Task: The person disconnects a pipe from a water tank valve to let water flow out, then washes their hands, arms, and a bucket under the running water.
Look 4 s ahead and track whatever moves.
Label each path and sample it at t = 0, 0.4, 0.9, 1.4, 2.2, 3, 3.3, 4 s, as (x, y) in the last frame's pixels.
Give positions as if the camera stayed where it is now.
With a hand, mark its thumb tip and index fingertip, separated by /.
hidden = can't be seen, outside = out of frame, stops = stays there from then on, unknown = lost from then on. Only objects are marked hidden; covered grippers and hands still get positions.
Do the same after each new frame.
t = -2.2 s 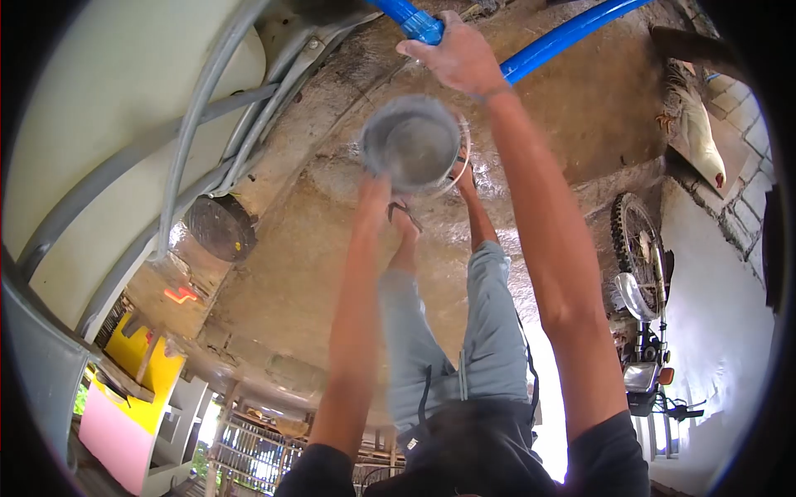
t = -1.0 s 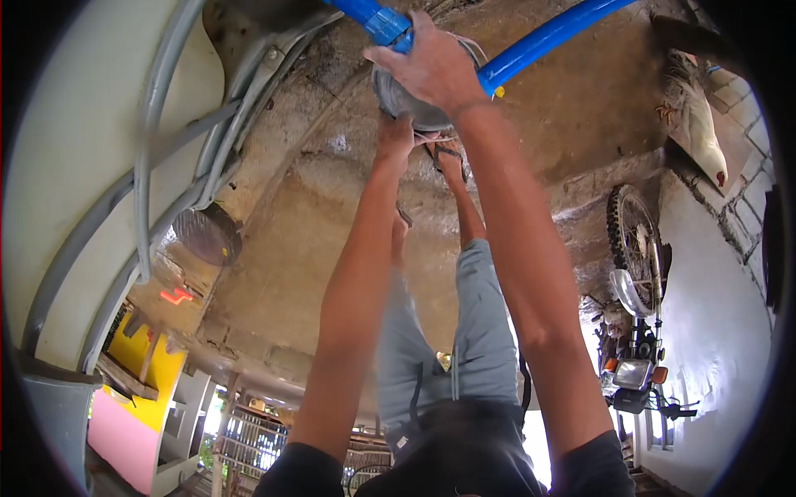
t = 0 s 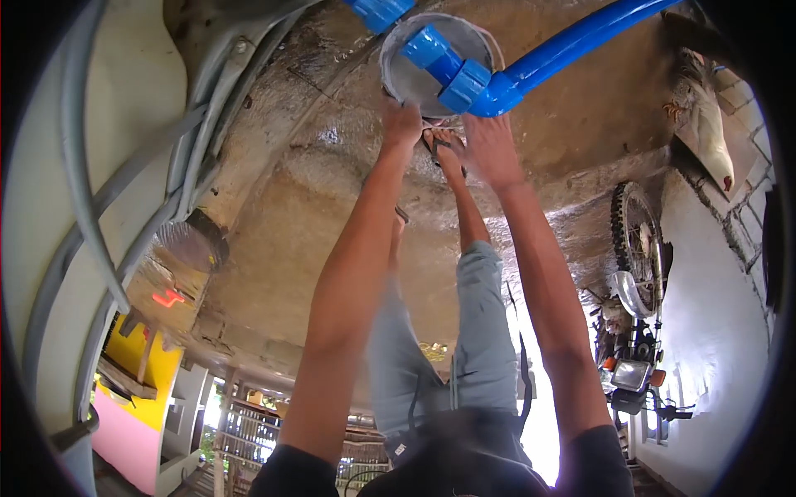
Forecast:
small gray bucket: (438, 65) (432, 64) (451, 69) (446, 73) (448, 78) (423, 71) (409, 78) (426, 67)
left hand: (416, 98)/(407, 84) (409, 88)/(402, 75) (423, 110)/(417, 99) (424, 118)/(414, 106) (416, 102)/(401, 91) (396, 90)/(392, 81) (391, 88)/(383, 76) (391, 83)/(378, 72)
right hand: (457, 130)/(462, 98) (443, 123)/(441, 102) (408, 58)/(412, 58) (409, 76)/(410, 76) (426, 84)/(426, 75) (417, 71)/(413, 62) (400, 56)/(402, 46) (396, 78)/(402, 76)

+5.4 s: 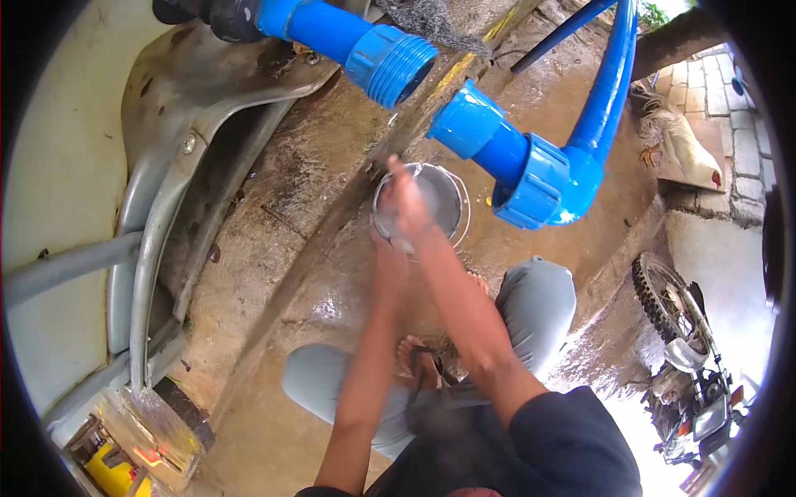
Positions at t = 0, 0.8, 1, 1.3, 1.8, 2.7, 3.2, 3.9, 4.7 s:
small gray bucket: (423, 206) (432, 201) (432, 201) (432, 201) (432, 201) (432, 201) (428, 202) (451, 191) (431, 198)
right hand: (392, 170)/(385, 175) (425, 173)/(418, 174) (422, 176)/(417, 177) (424, 169)/(415, 172) (428, 155)/(420, 152) (431, 155)/(422, 150) (432, 192)/(434, 195) (440, 222)/(443, 212) (395, 193)/(402, 192)

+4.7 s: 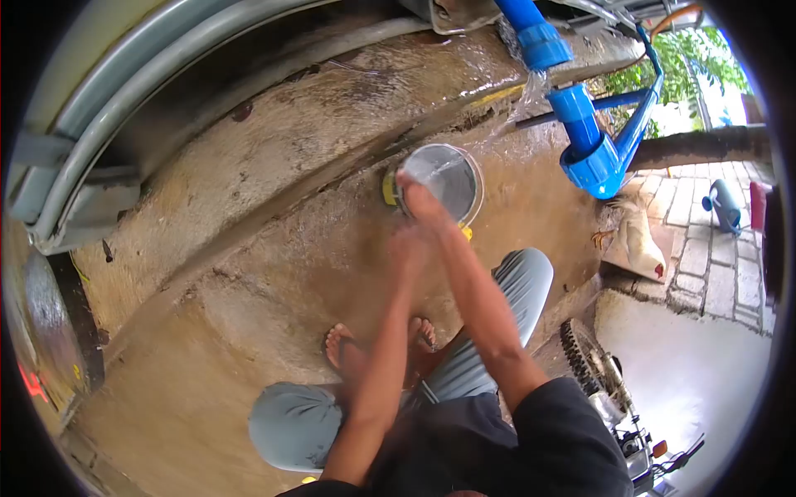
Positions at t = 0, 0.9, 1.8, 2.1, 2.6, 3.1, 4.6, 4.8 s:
small gray bucket: (439, 186) (435, 195) (440, 204) (435, 217) (446, 184) (442, 184) (437, 193) (436, 193)
left hand: (416, 228)/(402, 213) (416, 228)/(410, 228) (387, 191)/(385, 185) (414, 181)/(412, 173) (406, 181)/(395, 171) (410, 181)/(398, 171) (404, 174)/(404, 158) (404, 177)/(403, 158)
right hand: (402, 172)/(402, 178) (419, 165)/(411, 163) (402, 232)/(403, 227) (430, 190)/(419, 189) (408, 162)/(399, 167) (422, 143)/(415, 146) (396, 192)/(392, 182) (410, 213)/(418, 198)

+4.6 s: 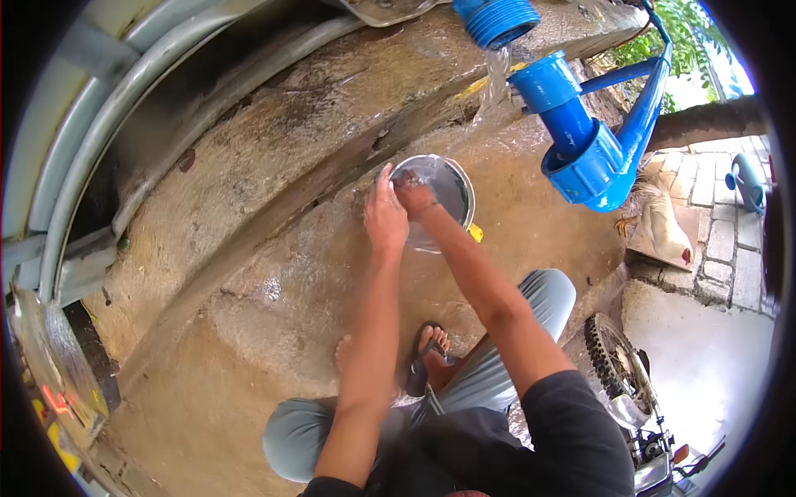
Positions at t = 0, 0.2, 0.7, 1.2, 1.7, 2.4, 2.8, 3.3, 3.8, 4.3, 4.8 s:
left hand: (388, 184)/(387, 166) (389, 187)/(386, 167) (390, 189)/(385, 168) (386, 186)/(385, 167) (388, 202)/(380, 178) (383, 208)/(367, 189) (382, 210)/(370, 191) (382, 209)/(373, 197) (381, 205)/(371, 189) (382, 206)/(373, 190) (388, 211)/(375, 193)
right hand: (395, 198)/(391, 187) (410, 220)/(418, 202) (412, 223)/(412, 204) (408, 198)/(407, 177) (422, 175)/(414, 177) (399, 182)/(402, 181) (391, 186)/(400, 185) (395, 201)/(395, 195) (411, 243)/(407, 242) (382, 209)/(385, 211) (416, 238)/(416, 242)

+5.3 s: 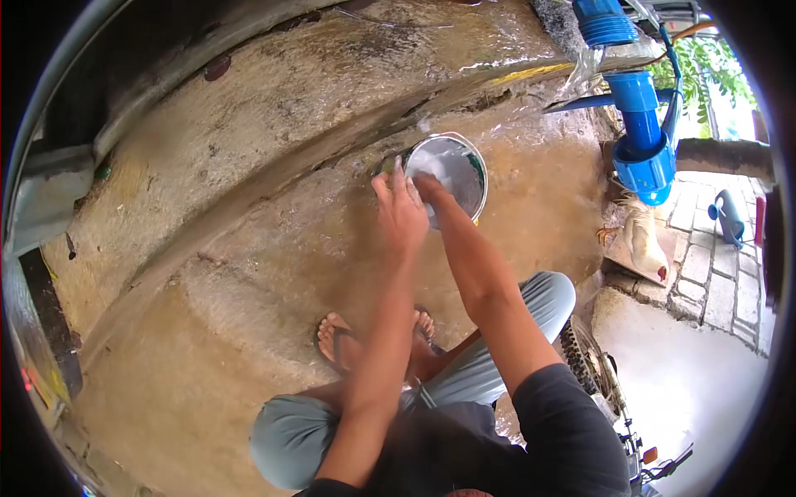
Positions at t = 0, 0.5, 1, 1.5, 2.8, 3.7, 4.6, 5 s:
right hand: (406, 189)/(407, 187) (451, 215)/(455, 212) (444, 229)/(451, 224) (408, 190)/(411, 186) (391, 192)/(394, 185) (403, 188)/(407, 180) (413, 202)/(416, 199) (407, 189)/(414, 189)

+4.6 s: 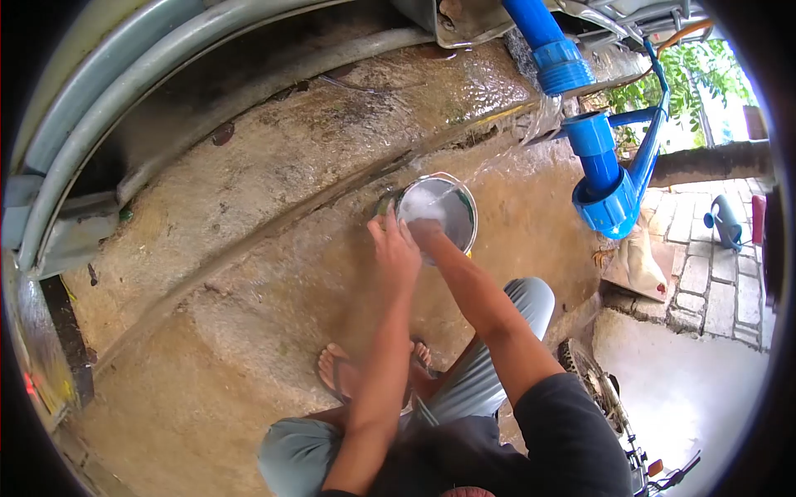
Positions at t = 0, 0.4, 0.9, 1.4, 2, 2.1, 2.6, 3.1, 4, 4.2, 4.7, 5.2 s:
left hand: (402, 222)/(393, 204) (403, 223)/(393, 203) (403, 221)/(393, 204) (403, 224)/(393, 205) (404, 223)/(394, 205) (403, 221)/(393, 203) (441, 206)/(433, 184) (448, 188)/(434, 178) (450, 181)/(455, 164) (461, 160)/(454, 165) (458, 175)/(452, 175) (439, 202)/(424, 186)
right hand: (407, 239)/(410, 236) (402, 226)/(408, 225) (397, 230)/(398, 227) (406, 228)/(409, 216) (403, 231)/(409, 221) (400, 229)/(405, 221) (429, 190)/(421, 194) (454, 180)/(447, 184) (440, 180)/(431, 176) (435, 175)/(430, 178) (479, 149)/(460, 142) (468, 251)/(466, 243)

